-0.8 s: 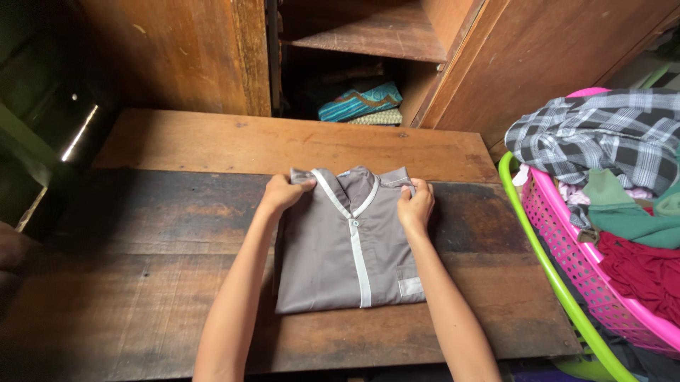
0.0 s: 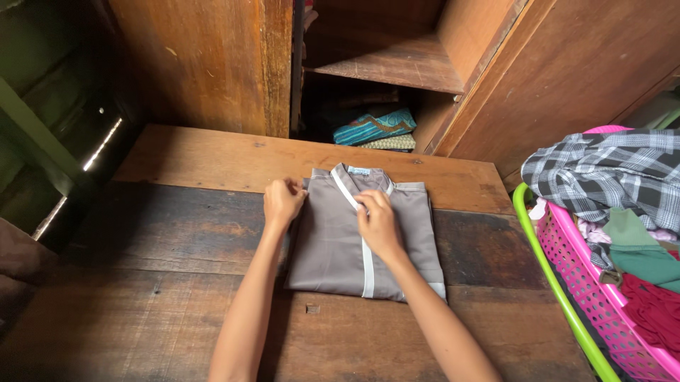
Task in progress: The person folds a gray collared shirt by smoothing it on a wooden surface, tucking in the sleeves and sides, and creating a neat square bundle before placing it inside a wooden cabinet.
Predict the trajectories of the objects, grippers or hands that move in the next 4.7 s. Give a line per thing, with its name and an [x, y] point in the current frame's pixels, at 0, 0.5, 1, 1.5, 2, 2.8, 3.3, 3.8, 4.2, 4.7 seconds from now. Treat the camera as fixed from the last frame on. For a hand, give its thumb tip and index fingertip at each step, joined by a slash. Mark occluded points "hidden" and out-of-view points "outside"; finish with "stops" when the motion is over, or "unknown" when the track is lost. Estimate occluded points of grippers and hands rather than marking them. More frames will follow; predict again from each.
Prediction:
left hand: [302, 192]/[298, 190] [310, 196]/[307, 207] [309, 195]/[297, 202] [299, 196]/[297, 191] [305, 196]/[294, 196] [308, 195]/[289, 165] [312, 192]/[296, 177] [310, 177]/[299, 184] [305, 198]/[288, 202] [303, 230]/[285, 231]
right hand: [361, 209]/[357, 199] [350, 191]/[353, 189] [351, 184]/[351, 180] [299, 253]/[287, 251] [285, 269]/[281, 263] [312, 260]/[300, 244] [402, 213]/[417, 199] [422, 193]/[429, 196] [431, 218]/[432, 232] [426, 240]/[435, 250]

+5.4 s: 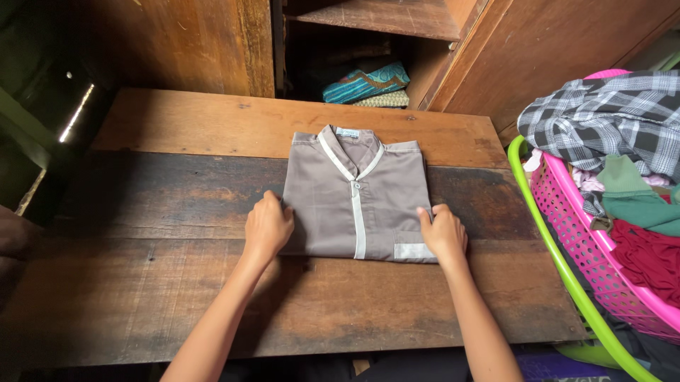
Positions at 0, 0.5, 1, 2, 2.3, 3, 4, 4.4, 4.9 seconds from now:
gray collared shirt with white trim: [357, 198] [357, 200] [355, 203] [384, 78] [400, 23] [379, 20] [385, 17] [387, 4] outside
left hand: [289, 207]/[275, 200] [297, 208]/[282, 184] [300, 213]/[295, 177] [344, 98]/[339, 45] [373, 40]/outside [333, 9]/outside [366, 41]/[380, 10] [367, 15]/outside [381, 43]/outside
right hand: [420, 211]/[433, 215] [416, 213]/[427, 186] [414, 220]/[414, 191] [443, 96]/[443, 55] [453, 43]/[456, 1] [438, 26]/[432, 6] [428, 55]/[412, 20] [433, 30]/[415, 4] [408, 49]/[408, 0]

